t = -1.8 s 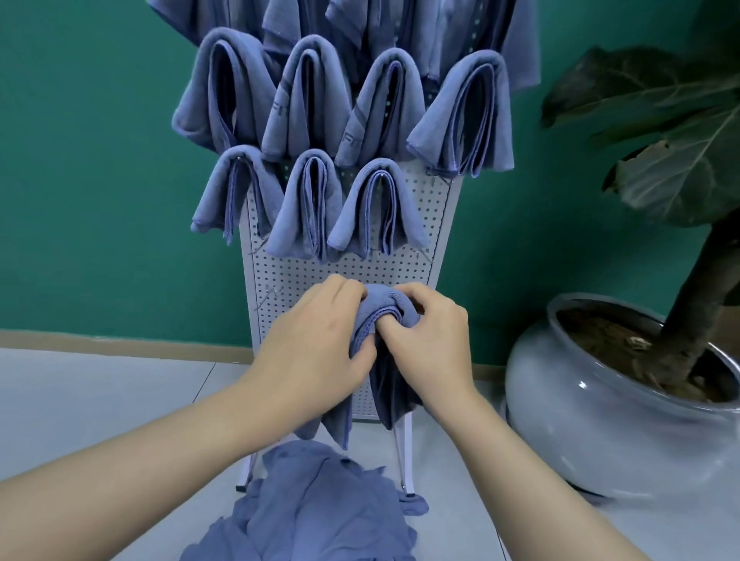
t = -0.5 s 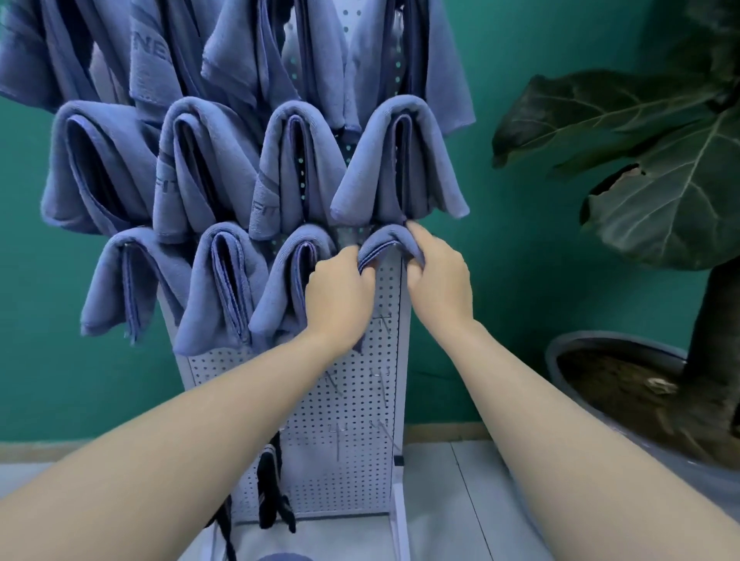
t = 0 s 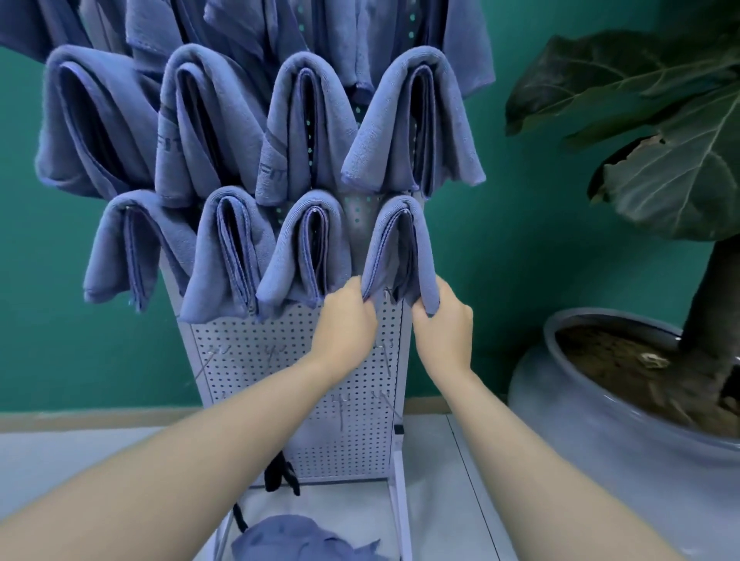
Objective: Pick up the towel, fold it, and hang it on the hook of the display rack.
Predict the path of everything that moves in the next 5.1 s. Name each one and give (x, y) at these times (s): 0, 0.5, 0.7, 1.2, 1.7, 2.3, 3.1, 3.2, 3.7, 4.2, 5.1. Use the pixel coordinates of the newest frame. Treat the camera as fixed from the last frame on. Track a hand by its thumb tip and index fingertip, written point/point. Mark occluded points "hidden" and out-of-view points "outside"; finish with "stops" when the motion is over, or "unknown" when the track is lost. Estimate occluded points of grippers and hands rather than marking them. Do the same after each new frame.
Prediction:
left hand: (362, 295)/(365, 305) (283, 474)/(294, 440) (240, 540)/(257, 517) outside (253, 500)/(255, 512) (158, 520)/(188, 444) (73, 547)/(103, 520) (71, 539)/(98, 513) outside/(150, 543) (165, 547)/(182, 530) (186, 539)/outside
right hand: (427, 307)/(412, 294) (366, 444)/(369, 422) (333, 522)/(337, 501) outside outside (169, 374)/(145, 407) (164, 316)/(174, 363) (189, 395)/(199, 439) outside (256, 463)/(236, 481) (181, 522)/(190, 507)

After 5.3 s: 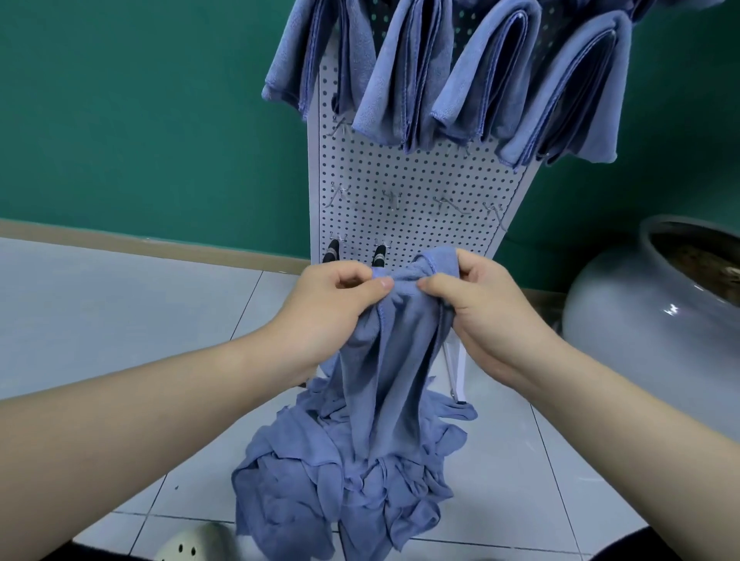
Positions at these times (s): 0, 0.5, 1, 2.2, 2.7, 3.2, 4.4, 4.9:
blue towel: (393, 353) (390, 320) (370, 305) (375, 294) (379, 273) (379, 320) (365, 345) (355, 345)
left hand: (387, 280)/(378, 302) (286, 231)/(305, 240) (275, 208)/(292, 226) (268, 201)/(261, 224) (272, 197)/(280, 188) (275, 251)/(280, 261) (358, 265)/(384, 275) (383, 255)/(375, 247)
right hand: (419, 285)/(414, 279) (484, 251)/(465, 264) (491, 249)/(472, 263) (494, 222)/(480, 237) (505, 211)/(497, 216) (489, 255)/(484, 258) (388, 265)/(370, 267) (388, 247)/(370, 252)

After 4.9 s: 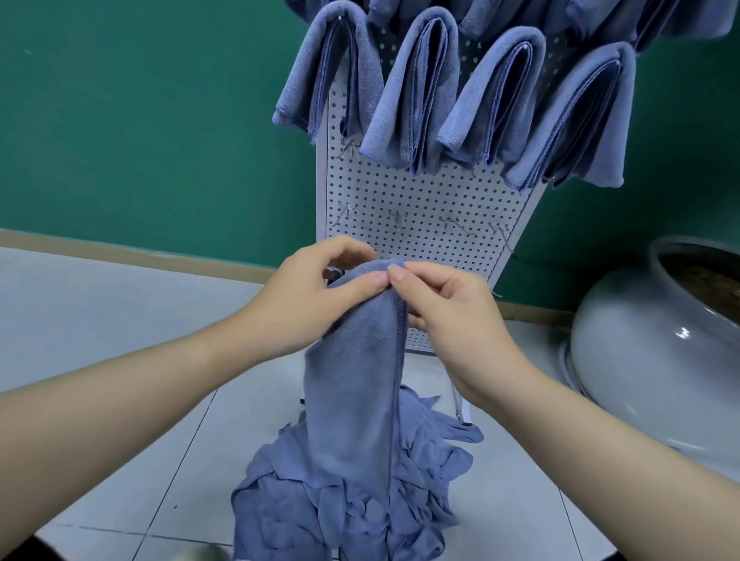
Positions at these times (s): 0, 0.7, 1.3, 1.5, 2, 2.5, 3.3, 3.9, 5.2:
blue towel: (358, 370) (394, 317) (422, 335) (431, 318) (410, 326) (380, 322) (372, 334) (402, 318) (449, 251)
left hand: (388, 279)/(380, 270) (363, 278)/(365, 252) (383, 325)/(399, 307) (391, 331)/(387, 343) (359, 260)/(333, 250) (380, 308)/(374, 280) (380, 273)/(371, 254) (383, 303)/(411, 271) (407, 380)/(408, 361)
right hand: (393, 272)/(375, 276) (436, 241)/(440, 268) (443, 225)/(464, 284) (455, 216)/(465, 275) (446, 231)/(435, 261) (416, 251)/(402, 266) (408, 257)/(401, 300) (422, 250)/(417, 293) (540, 116)/(483, 128)

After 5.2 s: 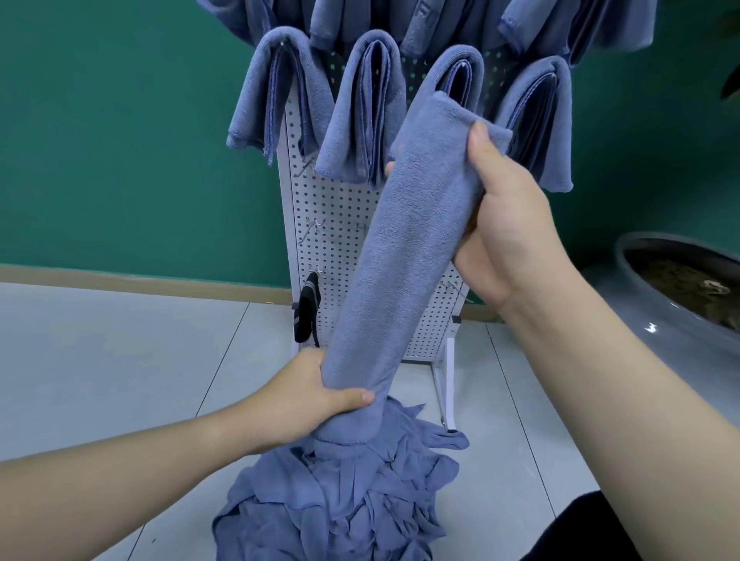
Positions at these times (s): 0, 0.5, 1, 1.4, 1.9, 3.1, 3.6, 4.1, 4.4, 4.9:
blue towel: (399, 266) (385, 275) (322, 308) (298, 312) (323, 332) (282, 160) (305, 186) (298, 199) (300, 207) (300, 207)
blue towel: hidden hidden hidden hidden hidden hidden hidden (334, 401) (334, 401) (337, 417)
left hand: (370, 396)/(371, 376) (382, 353)/(382, 307) (331, 294)/(331, 286) (311, 264)/(324, 263) (301, 257)/(299, 256) (263, 148)/(278, 129) (284, 185)/(300, 183) (274, 236)/(277, 241) (269, 293)/(272, 287) (327, 426)/(322, 416)
right hand: (468, 133)/(420, 146) (438, 173)/(400, 186) (415, 259)/(413, 275) (336, 314)/(348, 237) (339, 274)/(346, 292) (314, 150)/(322, 169) (333, 189)/(330, 190) (326, 217)/(328, 222) (320, 282)/(324, 261) (359, 420)/(360, 400)

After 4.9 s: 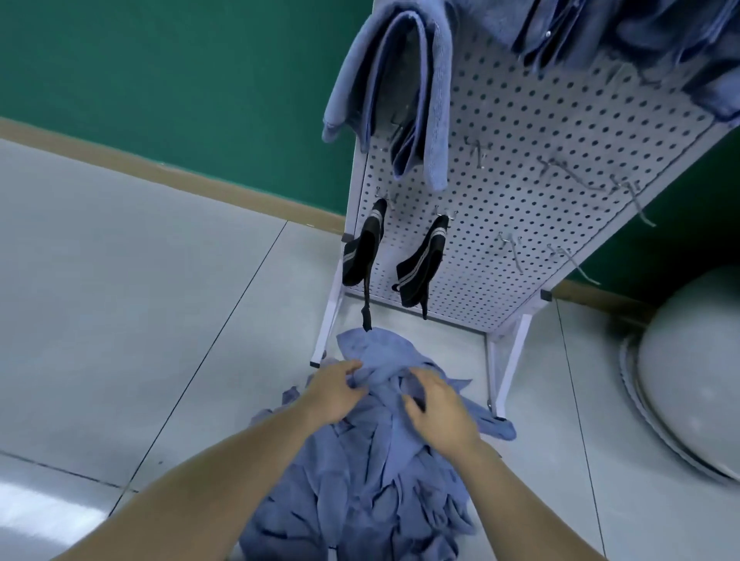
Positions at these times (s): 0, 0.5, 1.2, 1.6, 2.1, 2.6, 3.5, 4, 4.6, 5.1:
blue towel: (382, 387) (393, 381) (494, 321) (587, 475) outside (515, 488) outside (707, 553) (590, 378) (552, 347)
left hand: (364, 389)/(358, 374) (374, 354)/(373, 365) (464, 218)/(393, 219) (333, 173)/(334, 180) (376, 352)/(366, 333) (401, 303)/(382, 280) (444, 269)/(443, 263) (448, 219)/(480, 254) (375, 189)/(396, 197) (310, 90)/(330, 119)
right hand: (405, 394)/(407, 368) (389, 387)/(410, 349) (593, 227)/(617, 237) (695, 230)/(682, 244) (488, 458)/(513, 409) (518, 320)/(494, 318) (691, 204)/(622, 186) (674, 214)/(585, 218) (662, 206)/(605, 233) (664, 223)/(635, 232)

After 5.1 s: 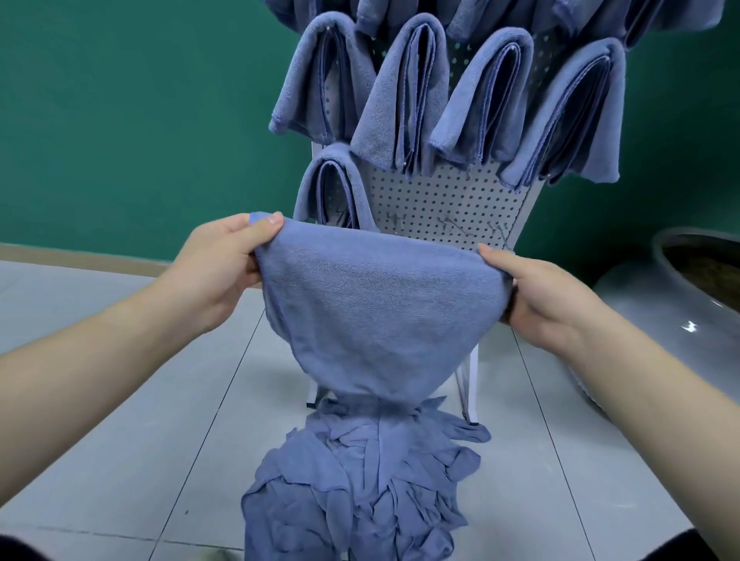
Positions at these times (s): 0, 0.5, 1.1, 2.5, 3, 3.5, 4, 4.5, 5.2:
blue towel: (376, 307) (386, 319) (390, 327) (380, 300) (368, 337) (365, 364) (370, 381) (372, 383) (382, 375)
left hand: (279, 219)/(291, 230) (309, 258)/(321, 240) (296, 261)/(294, 278) (265, 217)/(258, 214) (268, 269)/(271, 271) (323, 277)/(321, 282) (377, 302)/(380, 303) (379, 304)/(400, 293) (391, 350)/(374, 338)
right hand: (473, 252)/(465, 259) (488, 262)/(486, 268) (495, 272)/(507, 285) (520, 231)/(527, 240) (472, 282)/(468, 289) (428, 289)/(421, 314) (383, 294)/(375, 326) (399, 276)/(371, 296) (423, 278)/(430, 315)

